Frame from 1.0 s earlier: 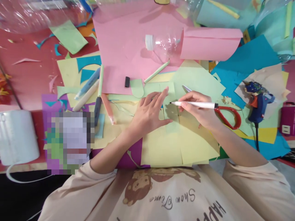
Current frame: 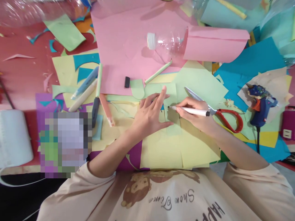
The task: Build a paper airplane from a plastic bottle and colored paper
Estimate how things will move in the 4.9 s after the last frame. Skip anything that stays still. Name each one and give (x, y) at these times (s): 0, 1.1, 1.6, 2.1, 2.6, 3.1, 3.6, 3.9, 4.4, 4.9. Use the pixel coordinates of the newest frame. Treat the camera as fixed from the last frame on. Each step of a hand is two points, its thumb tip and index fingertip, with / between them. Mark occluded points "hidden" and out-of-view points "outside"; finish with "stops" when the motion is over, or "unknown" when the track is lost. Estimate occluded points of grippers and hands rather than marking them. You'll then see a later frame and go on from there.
white marker with black tip: (189, 110) (199, 105) (201, 103) (201, 104) (194, 110) (189, 111) (197, 110) (193, 109) (194, 109) (198, 109)
left hand: (174, 122)/(167, 85) (169, 120)/(168, 99) unknown
right hand: (176, 109)/(178, 113) (185, 101)/(183, 103) (189, 98)/(186, 99) (187, 100)/(186, 102) (177, 109)/(179, 112) (174, 112)/(174, 114) (180, 109)/(183, 114) (179, 108)/(180, 111) (180, 107)/(183, 112) (183, 107)/(188, 113)

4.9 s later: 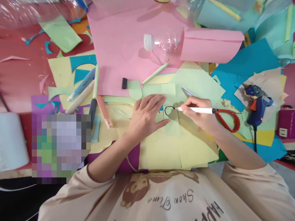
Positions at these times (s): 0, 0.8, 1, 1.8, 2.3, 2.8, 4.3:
white marker with black tip: (195, 110) (189, 116) (190, 117) (194, 117) (198, 110) (190, 110) (187, 115)
right hand: (180, 107)/(186, 114) (175, 115)/(178, 120) (175, 115)/(179, 120) (180, 111)/(183, 118) (184, 107)/(182, 108) (184, 103)/(177, 109) (175, 116)/(175, 117)

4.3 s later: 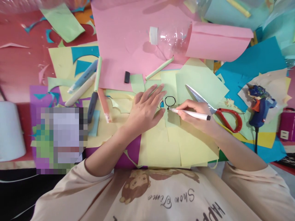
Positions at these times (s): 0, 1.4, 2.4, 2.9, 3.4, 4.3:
white marker with black tip: (189, 113) (189, 119) (193, 117) (203, 107) (193, 111) (192, 112)
left hand: (163, 108)/(167, 93) (161, 107)/(167, 93) (161, 107)/(167, 93) (163, 107)/(166, 89) (167, 113)/(166, 92) (167, 113)/(166, 92)
right hand: (177, 113)/(177, 115) (179, 120)/(181, 125) (181, 118)/(189, 124) (192, 102)/(187, 111) (180, 110)/(177, 110) (179, 111)/(179, 114)

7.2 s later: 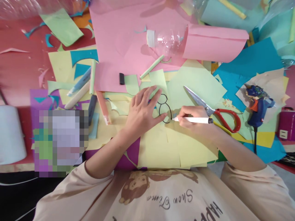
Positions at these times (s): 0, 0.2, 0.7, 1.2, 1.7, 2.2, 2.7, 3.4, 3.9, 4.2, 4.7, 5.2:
white marker with black tip: (192, 120) (191, 120) (190, 120) (199, 112) (200, 104) (195, 112) (191, 114) (189, 114) (189, 113) (189, 112) (188, 111) (188, 109)
light green paper strip: (162, 101) (162, 101) (163, 101) (163, 101) (174, 121) stops
left hand: (165, 113)/(163, 91) (165, 112)/(162, 91) (165, 113)/(162, 91) (166, 113)/(163, 93) (168, 130)/(175, 119) (166, 133)/(175, 122) (165, 134)/(174, 123) (165, 131)/(174, 123) stops
right hand: (179, 119)/(184, 124) (179, 119)/(184, 124) (178, 121)/(184, 126) (182, 111)/(184, 115) (186, 101)/(186, 101) (181, 109)/(185, 114) (178, 112)/(185, 119) (176, 112)/(182, 118) (176, 111)/(179, 115) (176, 110)/(179, 114) (176, 110)/(178, 112) (176, 108)/(177, 108)

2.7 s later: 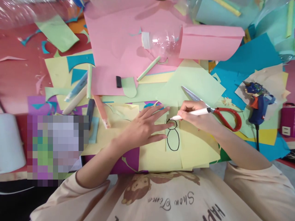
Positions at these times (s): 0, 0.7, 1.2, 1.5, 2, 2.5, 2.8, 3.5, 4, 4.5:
white marker with black tip: (190, 114) (188, 114) (188, 113) (188, 112) (187, 111) (187, 109) (187, 109) (189, 108) (191, 108) (192, 108)
right hand: (177, 113)/(185, 119) (175, 113)/(181, 119) (175, 112)/(178, 116) (175, 111)/(178, 115) (174, 110)/(177, 113) (175, 109)/(176, 109) (176, 108)/(177, 108) (178, 106)/(181, 108) (180, 104)/(183, 107) (180, 104)/(183, 108)

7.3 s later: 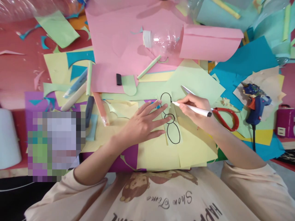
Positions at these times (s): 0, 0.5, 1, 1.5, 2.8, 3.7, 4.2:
white marker with black tip: (191, 108) (195, 110) (192, 114) (193, 111) (185, 103) (202, 100) (199, 106)
light green paper strip: (170, 118) (170, 118) (169, 118) hidden (168, 124) stops
black marker cap: (119, 79) (119, 79) (119, 79) (119, 79) (119, 79) (145, 98) (161, 109)
right hand: (178, 106)/(179, 109) (182, 107)/(183, 113) (179, 111)/(182, 118) (181, 107)/(183, 114) (176, 107)/(170, 98) (197, 95)/(190, 97) (191, 103)/(185, 104)

